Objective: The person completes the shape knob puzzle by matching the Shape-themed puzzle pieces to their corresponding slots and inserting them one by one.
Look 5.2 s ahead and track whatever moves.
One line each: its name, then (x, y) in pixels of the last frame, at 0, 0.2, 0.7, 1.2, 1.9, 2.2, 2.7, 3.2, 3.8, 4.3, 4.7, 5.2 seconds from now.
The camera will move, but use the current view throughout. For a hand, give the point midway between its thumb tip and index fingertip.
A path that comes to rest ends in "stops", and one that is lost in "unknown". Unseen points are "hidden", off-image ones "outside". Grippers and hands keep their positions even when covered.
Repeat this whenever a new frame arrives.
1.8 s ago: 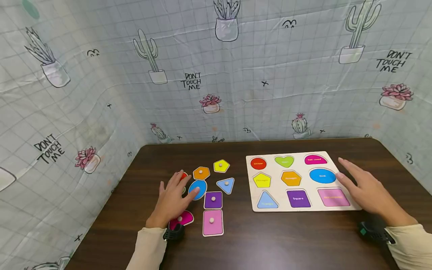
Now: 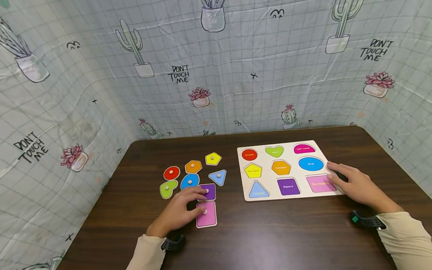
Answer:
pink rectangle puzzle piece: (206, 214) (206, 214) (206, 214) (206, 214) (207, 211) (207, 211) (209, 205) (214, 195) (227, 189) (237, 184) (245, 180) (251, 179)
left hand: (209, 203) (209, 207) (210, 213) (210, 211) (210, 211) (210, 210) (211, 202) (216, 192) (228, 185) (239, 180) (246, 177) (252, 177)

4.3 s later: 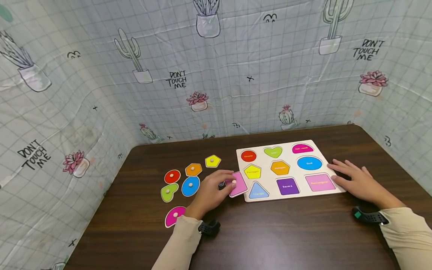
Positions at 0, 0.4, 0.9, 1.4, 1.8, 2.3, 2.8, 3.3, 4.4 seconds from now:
pink rectangle puzzle piece: (236, 184) (244, 181) (249, 180) (252, 180) (258, 178) (262, 178) (264, 176) (270, 175) (283, 176)
left hand: (238, 181) (245, 178) (251, 177) (254, 178) (260, 177) (263, 177) (267, 175) (272, 173) (286, 170)

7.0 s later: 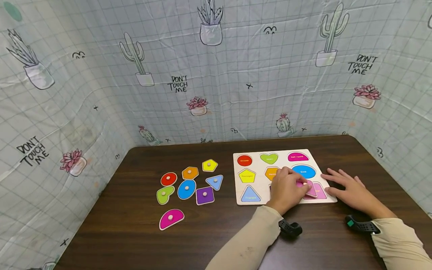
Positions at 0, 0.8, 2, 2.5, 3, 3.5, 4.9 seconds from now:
pink rectangle puzzle piece: (304, 187) (307, 189) (311, 189) (312, 190) stops
left hand: (308, 183) (309, 187) (310, 187) (311, 186) (312, 187) (311, 188) (312, 191)

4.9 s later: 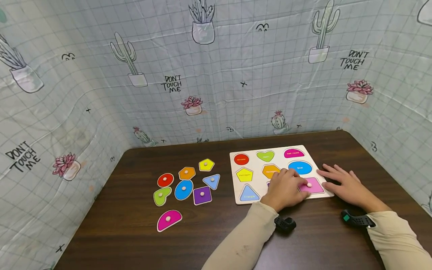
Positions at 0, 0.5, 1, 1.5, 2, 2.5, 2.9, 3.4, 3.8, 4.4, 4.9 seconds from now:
left hand: (309, 187) (309, 187) (307, 187) (305, 180) (301, 180) (289, 182) (279, 185) (265, 184) (245, 180) (216, 178) (206, 182)

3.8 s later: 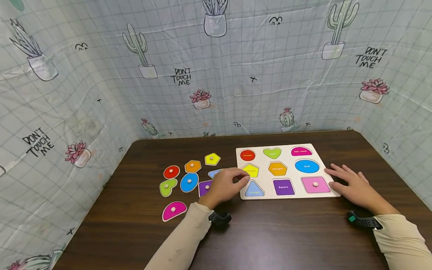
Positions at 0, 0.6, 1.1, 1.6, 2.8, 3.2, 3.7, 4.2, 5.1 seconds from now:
left hand: (251, 177) (222, 173) (211, 176) (211, 182) (210, 187) (211, 188) (211, 186) (211, 184) (211, 182)

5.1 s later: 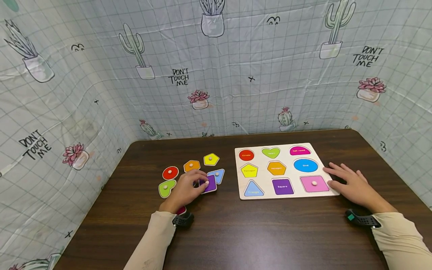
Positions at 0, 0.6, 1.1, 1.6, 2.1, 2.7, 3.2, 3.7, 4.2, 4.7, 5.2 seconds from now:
purple square puzzle piece: (208, 184) (208, 182) (217, 178) (226, 178) (232, 177) (240, 177) (249, 176) (253, 176) (260, 176) (263, 175) (270, 174)
left hand: (210, 182) (212, 180) (220, 177) (229, 175) (235, 174) (243, 174) (250, 173) (254, 174) (261, 174) (264, 174) (270, 172)

